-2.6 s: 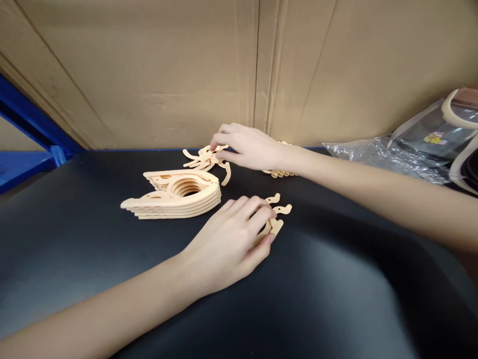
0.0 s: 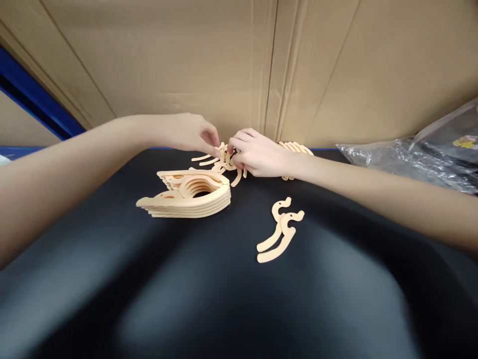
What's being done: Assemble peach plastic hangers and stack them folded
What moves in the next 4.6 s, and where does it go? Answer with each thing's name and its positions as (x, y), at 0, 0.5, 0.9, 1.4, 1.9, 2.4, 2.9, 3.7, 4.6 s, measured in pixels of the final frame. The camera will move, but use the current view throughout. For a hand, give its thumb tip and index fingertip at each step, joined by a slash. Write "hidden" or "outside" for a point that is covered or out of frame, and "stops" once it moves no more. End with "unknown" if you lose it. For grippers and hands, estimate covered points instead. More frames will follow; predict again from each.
peach flat notched hanger end piece: (277, 228) (277, 228) (277, 228) (277, 228) (277, 228) (277, 228) (277, 228) (278, 226) (266, 218)
peach flat notched hanger end piece: (285, 238) (285, 238) (285, 238) (285, 238) (285, 238) (285, 238) (285, 238) (286, 235) (275, 229)
bunch of peach hanger end pieces: (223, 160) (227, 158) (225, 158) (222, 156) (235, 159) (242, 164) stops
left hand: (225, 150)/(218, 148) (225, 167)/(216, 164) (220, 149)/(218, 150) (213, 147)/(209, 150) (229, 151)/(234, 158) (229, 147)/(230, 150) (275, 196)/(274, 190) (286, 266)/(298, 244) (278, 249)/(286, 232)
right hand: (241, 161)/(240, 168) (247, 163)/(245, 163) (245, 174)/(242, 173) (245, 174)/(236, 168) (252, 174)/(245, 171) (258, 174)/(252, 173) (279, 147)/(275, 148) (262, 160)/(269, 157) (286, 172)/(289, 176)

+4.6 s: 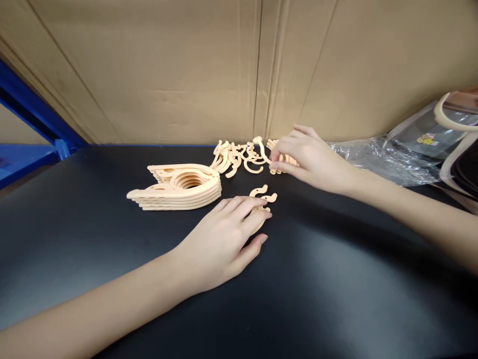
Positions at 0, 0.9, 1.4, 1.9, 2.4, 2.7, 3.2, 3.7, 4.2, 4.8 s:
peach flat notched hanger end piece: (254, 207) (253, 203) (253, 203) (253, 203) (253, 203) (253, 203) (253, 203) (253, 205) (261, 221) (262, 239)
peach flat notched hanger end piece: (262, 216) (261, 215) (261, 215) (261, 215) (261, 215) (261, 215) (261, 215) (263, 220) (271, 240) (270, 261)
peach plastic hanger hook: (264, 156) (289, 227) stops
peach curved grooved hanger arm: (297, 157) (297, 157) (297, 157) (297, 157) (301, 158) (307, 160) (318, 163) (305, 152) (281, 187) (279, 195)
peach curved grooved hanger arm: (303, 157) (303, 157) (303, 157) (302, 157) (306, 159) (313, 160) (323, 161) (308, 148) (280, 182) (278, 190)
left hand: (264, 233)/(272, 219) (261, 228)/(270, 218) (260, 228)/(269, 217) (260, 228)/(270, 217) (260, 227)/(270, 217) (259, 228)/(269, 216) (260, 229)/(271, 216) (261, 229)/(268, 226) (270, 243)/(276, 243) (266, 256)/(280, 258)
right hand: (271, 164)/(274, 169) (300, 200)/(298, 191) (299, 154)/(291, 152) (295, 155)/(291, 153) (299, 153)/(295, 155) (303, 153)/(309, 155) (313, 159)/(320, 152) (305, 154)/(309, 137) (283, 193)/(286, 179) (276, 202)/(276, 195)

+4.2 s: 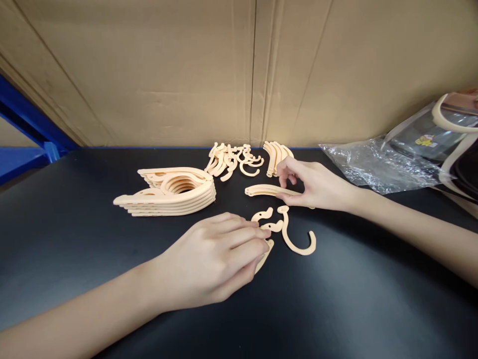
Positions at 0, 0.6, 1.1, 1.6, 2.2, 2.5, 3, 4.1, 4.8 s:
peach flat notched hanger end piece: (255, 229) (255, 248) (257, 253) (256, 269) stops
peach flat notched hanger end piece: (265, 250) (263, 274) (267, 278) (267, 282) stops
peach plastic hanger hook: (291, 240) (291, 240) (291, 240) (303, 263) (307, 173) (294, 185) (290, 188) (290, 197) (295, 197)
peach curved grooved hanger arm: (275, 193) (273, 202) (273, 207) (276, 212) (285, 219) (299, 219) (246, 258) (240, 255) (235, 232)
peach curved grooved hanger arm: (275, 187) (273, 196) (273, 200) stops
left hand: (263, 254)/(271, 253) (260, 268)/(274, 270) (257, 262)/(273, 262) (250, 224)/(249, 222) (243, 217)/(239, 218) (244, 211)/(243, 213) (244, 195)/(246, 203) (257, 248)/(269, 223) (260, 240)/(262, 238)
right hand: (279, 198)/(282, 183) (272, 207)/(273, 200) (273, 204)/(274, 200) (302, 238)/(303, 240) (304, 194)/(313, 200) (292, 200)/(300, 210) (288, 206)/(291, 212) (288, 212)/(283, 207) (291, 215)/(287, 204)

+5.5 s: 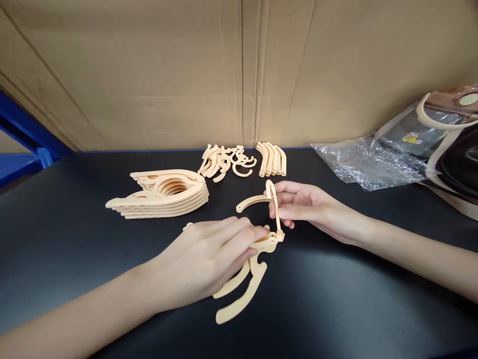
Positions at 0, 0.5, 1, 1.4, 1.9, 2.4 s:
peach plastic hanger hook: (276, 201) (276, 198) (279, 197) (283, 195) stops
left hand: (248, 247)/(265, 237) (251, 246)/(266, 234) (245, 246)/(268, 233) (240, 241)/(267, 227) stops
right hand: (276, 215)/(265, 202) (275, 212)/(272, 204) (278, 214)/(276, 205) (279, 211)/(285, 206) stops

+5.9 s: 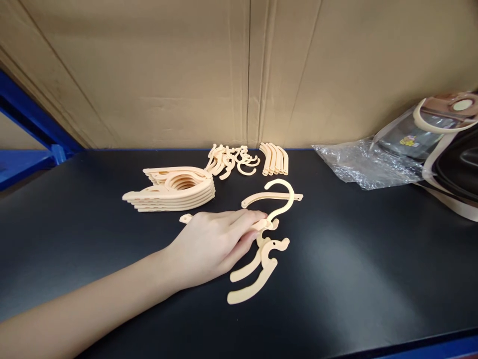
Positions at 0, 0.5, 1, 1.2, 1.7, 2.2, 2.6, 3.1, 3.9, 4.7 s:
peach plastic hanger hook: (288, 195) (286, 190) (262, 189) (255, 190) (248, 181) (247, 185) (254, 189) (259, 193) (259, 190) (268, 188)
peach curved grooved hanger arm: (226, 225) (222, 224) (223, 238) (220, 240) (209, 241) (213, 240) (217, 245) (216, 249) (221, 247) (206, 233)
peach curved grooved hanger arm: (272, 195) (272, 195) (272, 195) (272, 195) (283, 194) (288, 218) (285, 220) (284, 221) (284, 224) (285, 225)
left hand: (253, 229)/(263, 224) (251, 226)/(260, 217) (252, 232)/(253, 222) (253, 223)/(249, 220) (249, 217)/(250, 217) (248, 203)/(259, 208) (254, 207)/(259, 211) (259, 217)/(271, 222) (262, 222)/(263, 242) (254, 233)/(264, 211)

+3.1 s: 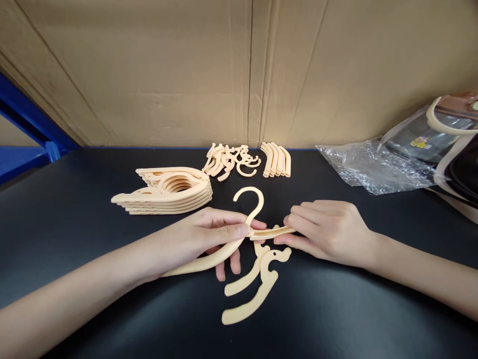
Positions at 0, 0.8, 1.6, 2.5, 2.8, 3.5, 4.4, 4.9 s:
peach plastic hanger hook: (258, 198) (258, 195) (269, 193) (275, 207) (273, 206) (270, 205) (268, 212) (266, 211)
peach curved grooved hanger arm: (210, 261) (214, 260) (200, 242) (198, 245) (200, 244) (206, 245) (265, 233) (270, 229)
peach curved grooved hanger arm: (286, 230) (286, 235) (287, 236) (290, 241) (294, 232) (280, 212) (272, 198) (272, 197)
left hand: (257, 226)/(271, 230) (261, 232)/(262, 253) (253, 242)/(263, 218) (262, 252)/(259, 231) (262, 248)/(257, 231) (263, 260)/(257, 247) (252, 234)/(255, 230) (251, 227)/(249, 221)
right hand: (277, 240)/(296, 233) (277, 246)/(291, 240) (274, 245)/(289, 251) (276, 230)/(290, 234) (301, 202)/(300, 191) (282, 241)/(270, 228) (284, 220)/(280, 216) (273, 243)/(281, 225)

